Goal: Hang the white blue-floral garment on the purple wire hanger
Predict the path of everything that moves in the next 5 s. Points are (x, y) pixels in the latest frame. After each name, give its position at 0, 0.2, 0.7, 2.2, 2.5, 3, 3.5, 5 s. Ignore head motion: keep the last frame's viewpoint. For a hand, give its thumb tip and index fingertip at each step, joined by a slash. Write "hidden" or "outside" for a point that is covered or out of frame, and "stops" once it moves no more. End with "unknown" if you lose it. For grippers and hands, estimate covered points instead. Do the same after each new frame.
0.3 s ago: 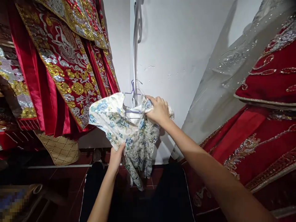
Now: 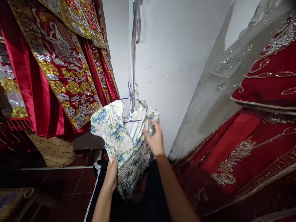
white blue-floral garment: (127, 142) (125, 136) (126, 141) (134, 140) (133, 138) (129, 136) (128, 138) (135, 168)
purple wire hanger: (131, 105) (133, 98) stops
left hand: (119, 156)/(119, 152) (128, 156)/(126, 151) (134, 166)/(134, 156) (133, 161)/(133, 157) (132, 161)/(132, 163) (130, 149)/(131, 148) (124, 107)/(123, 109) (139, 138)/(141, 125)
right hand: (143, 130)/(148, 122) (138, 148)/(134, 155) (138, 149)/(137, 154) (133, 158)/(134, 168) (134, 146)/(132, 154) (130, 108)/(129, 113) (130, 119)/(130, 124) (140, 133)/(134, 140)

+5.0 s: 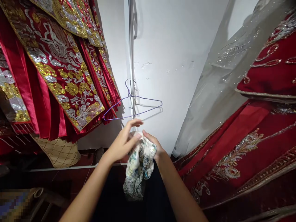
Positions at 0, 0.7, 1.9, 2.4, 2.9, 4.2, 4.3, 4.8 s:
white blue-floral garment: (139, 165) (130, 152) (139, 141) (137, 138) (139, 139) (125, 143) (130, 135) (133, 132)
purple wire hanger: (131, 106) (131, 106) (132, 100) (129, 97) (130, 95) (138, 105) (147, 97) (133, 101)
left hand: (141, 136)/(142, 122) (111, 150)/(109, 151) (110, 108)/(112, 110) (109, 105)/(111, 103) (112, 102)/(112, 108) unknown
right hand: (142, 131)/(136, 138) (143, 119)/(144, 123) (160, 110)/(157, 107) unknown

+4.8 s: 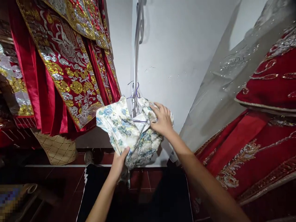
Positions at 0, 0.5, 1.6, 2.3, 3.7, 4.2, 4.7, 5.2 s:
white blue-floral garment: (133, 133) (128, 135) (133, 133) (133, 138) (144, 169) (134, 153) (131, 144) (131, 141)
purple wire hanger: (135, 102) (133, 107) (133, 107) (133, 107) (133, 107) (133, 107) (141, 106) (143, 106)
left hand: (129, 146)/(125, 138) (135, 154)/(129, 144) (140, 160)/(141, 162) (136, 112)/(138, 110) (146, 148)/(151, 144) (119, 152)/(109, 153) (111, 124)/(112, 126) (108, 117)/(111, 116)
right hand: (151, 119)/(150, 104) (140, 145)/(140, 144) (142, 139)/(141, 145) (139, 111)/(137, 117) (149, 146)/(137, 152) (146, 117)/(143, 110) (154, 122)/(152, 123) (153, 121)/(151, 124)

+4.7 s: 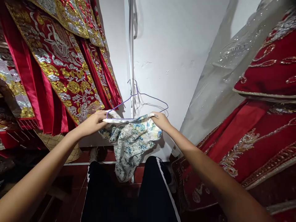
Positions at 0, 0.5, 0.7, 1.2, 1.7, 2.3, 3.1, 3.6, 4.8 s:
white blue-floral garment: (130, 142) (130, 138) (128, 142) (134, 139) (134, 138) (127, 147) (121, 146) (133, 130) (130, 132)
purple wire hanger: (138, 104) (139, 103) (138, 105) (133, 100) (133, 97) (122, 119) (121, 110) (124, 99) (129, 96)
left hand: (109, 122)/(110, 125) (105, 116)/(109, 115) (114, 103)/(117, 100) (112, 101)/(113, 103) (105, 111)/(105, 110) (127, 116)/(131, 115) (108, 109)/(111, 106) (127, 122)/(128, 110) (137, 145)/(140, 145)
right hand: (153, 119)/(150, 120) (151, 118)/(150, 121) (144, 124)/(139, 124) (165, 109)/(163, 110) unknown

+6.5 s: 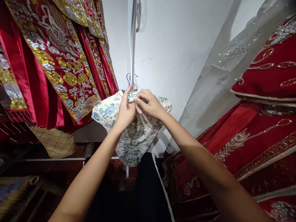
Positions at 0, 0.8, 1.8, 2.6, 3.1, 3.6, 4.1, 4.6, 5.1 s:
white blue-floral garment: (133, 128) (127, 128) (125, 131) (136, 129) (138, 131) (131, 142) (122, 160) (134, 156) (127, 142)
left hand: (140, 103)/(134, 89) (135, 115)/(132, 103) (127, 113)/(125, 114) (138, 118)/(136, 121) (137, 129)/(133, 128) (112, 106)/(113, 109) (123, 134)/(131, 131) (128, 137)/(125, 149) (107, 129)/(105, 131)
right hand: (134, 101)/(136, 105) (146, 95)/(141, 97) (162, 110)/(162, 112) (160, 111)/(159, 113) (163, 103)/(162, 106) (151, 124)/(153, 119) (127, 124)/(123, 134) (134, 132)/(129, 130) (143, 115)/(145, 118)

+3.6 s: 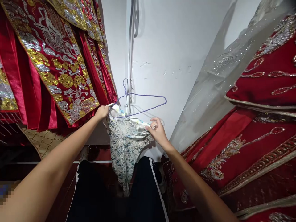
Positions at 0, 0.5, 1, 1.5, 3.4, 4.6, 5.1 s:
white blue-floral garment: (127, 145) (116, 164) (128, 160) (123, 146) (123, 137) (122, 144) (124, 137)
purple wire hanger: (134, 105) (134, 105) (134, 105) (134, 105) (124, 96) (139, 111) (127, 103)
left hand: (109, 108)/(110, 111) (119, 137)/(127, 134) (123, 141)/(121, 153) (103, 131)/(101, 133) unknown
right hand: (147, 127)/(150, 122) (123, 127)/(119, 137) (129, 135)/(125, 133) (140, 117)/(142, 121) (168, 103)/(153, 107) (151, 126)/(155, 114) (143, 135)/(144, 127)

